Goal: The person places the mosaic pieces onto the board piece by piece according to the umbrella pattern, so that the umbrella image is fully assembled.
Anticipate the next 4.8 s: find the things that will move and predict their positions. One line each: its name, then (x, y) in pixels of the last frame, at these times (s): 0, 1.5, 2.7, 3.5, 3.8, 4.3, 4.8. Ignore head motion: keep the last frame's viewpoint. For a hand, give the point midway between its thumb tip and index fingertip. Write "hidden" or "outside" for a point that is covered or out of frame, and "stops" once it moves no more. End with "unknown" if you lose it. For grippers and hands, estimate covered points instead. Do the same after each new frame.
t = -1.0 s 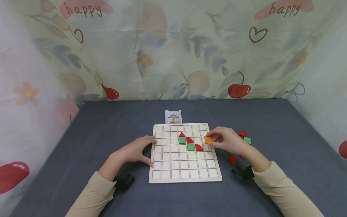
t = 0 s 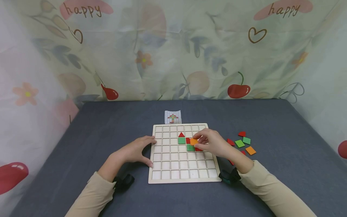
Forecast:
orange square tile: (194, 142) (184, 147) stops
right hand: (193, 141) (183, 147) (182, 148) (208, 136) (222, 136) (235, 140) (237, 143)

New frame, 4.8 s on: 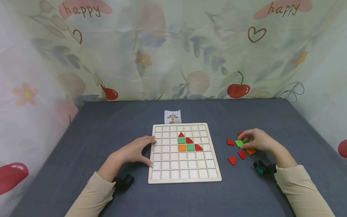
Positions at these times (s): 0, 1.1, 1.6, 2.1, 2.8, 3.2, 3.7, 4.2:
lime green square tile: (239, 143) (219, 135) (209, 135) (204, 137) (196, 139) (189, 140) (182, 144) (175, 147)
right hand: (236, 143) (217, 135) (208, 136) (203, 138) (195, 139) (189, 141) (182, 143) (175, 147)

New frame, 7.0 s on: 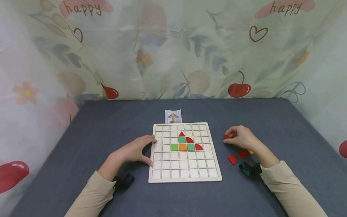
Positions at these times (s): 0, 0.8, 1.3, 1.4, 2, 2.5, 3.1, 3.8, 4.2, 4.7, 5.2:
red quarter-circle tile: (228, 137) (214, 135) (204, 136) (201, 137) (187, 139) (179, 139) (174, 139) stops
right hand: (222, 138) (210, 135) (201, 137) (198, 138) (185, 140) (177, 140) (173, 139) (174, 139) (184, 133) (221, 127) (236, 132)

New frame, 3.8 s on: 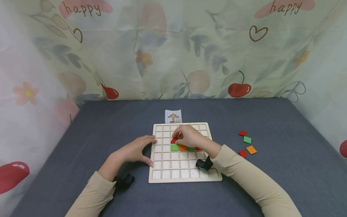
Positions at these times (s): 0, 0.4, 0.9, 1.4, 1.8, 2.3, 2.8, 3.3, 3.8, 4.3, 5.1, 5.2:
red quarter-circle tile: (243, 133) (243, 133) (243, 133) (243, 133) (241, 131) (234, 126) (219, 128) (204, 133) (192, 137) (181, 141) (170, 144) (169, 145)
right hand: (174, 139) (184, 133) (221, 127) (236, 132) (237, 132) (229, 127) (216, 129) (201, 133) (189, 137) (181, 140) (170, 144) (168, 145)

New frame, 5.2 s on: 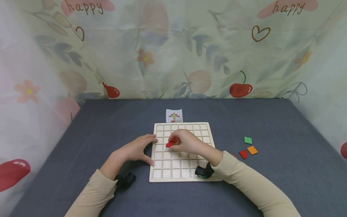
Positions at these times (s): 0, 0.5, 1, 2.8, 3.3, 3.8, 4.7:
mint green square tile: (248, 140) (248, 140) (248, 140) (248, 140) (247, 139) (242, 133) (219, 133)
right hand: (169, 144) (168, 147) (168, 147) (234, 135) (241, 139) (235, 134) (215, 133)

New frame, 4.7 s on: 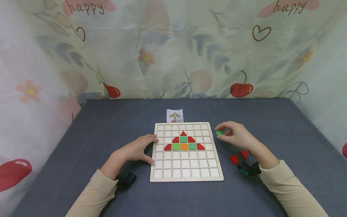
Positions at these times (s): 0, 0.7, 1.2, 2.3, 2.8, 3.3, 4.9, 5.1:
mint green square tile: (220, 133) (209, 138) (201, 142) (190, 150) (186, 154) stops
right hand: (216, 133) (207, 138) (200, 143) (189, 150) (186, 153) (184, 154) (194, 147) (202, 143)

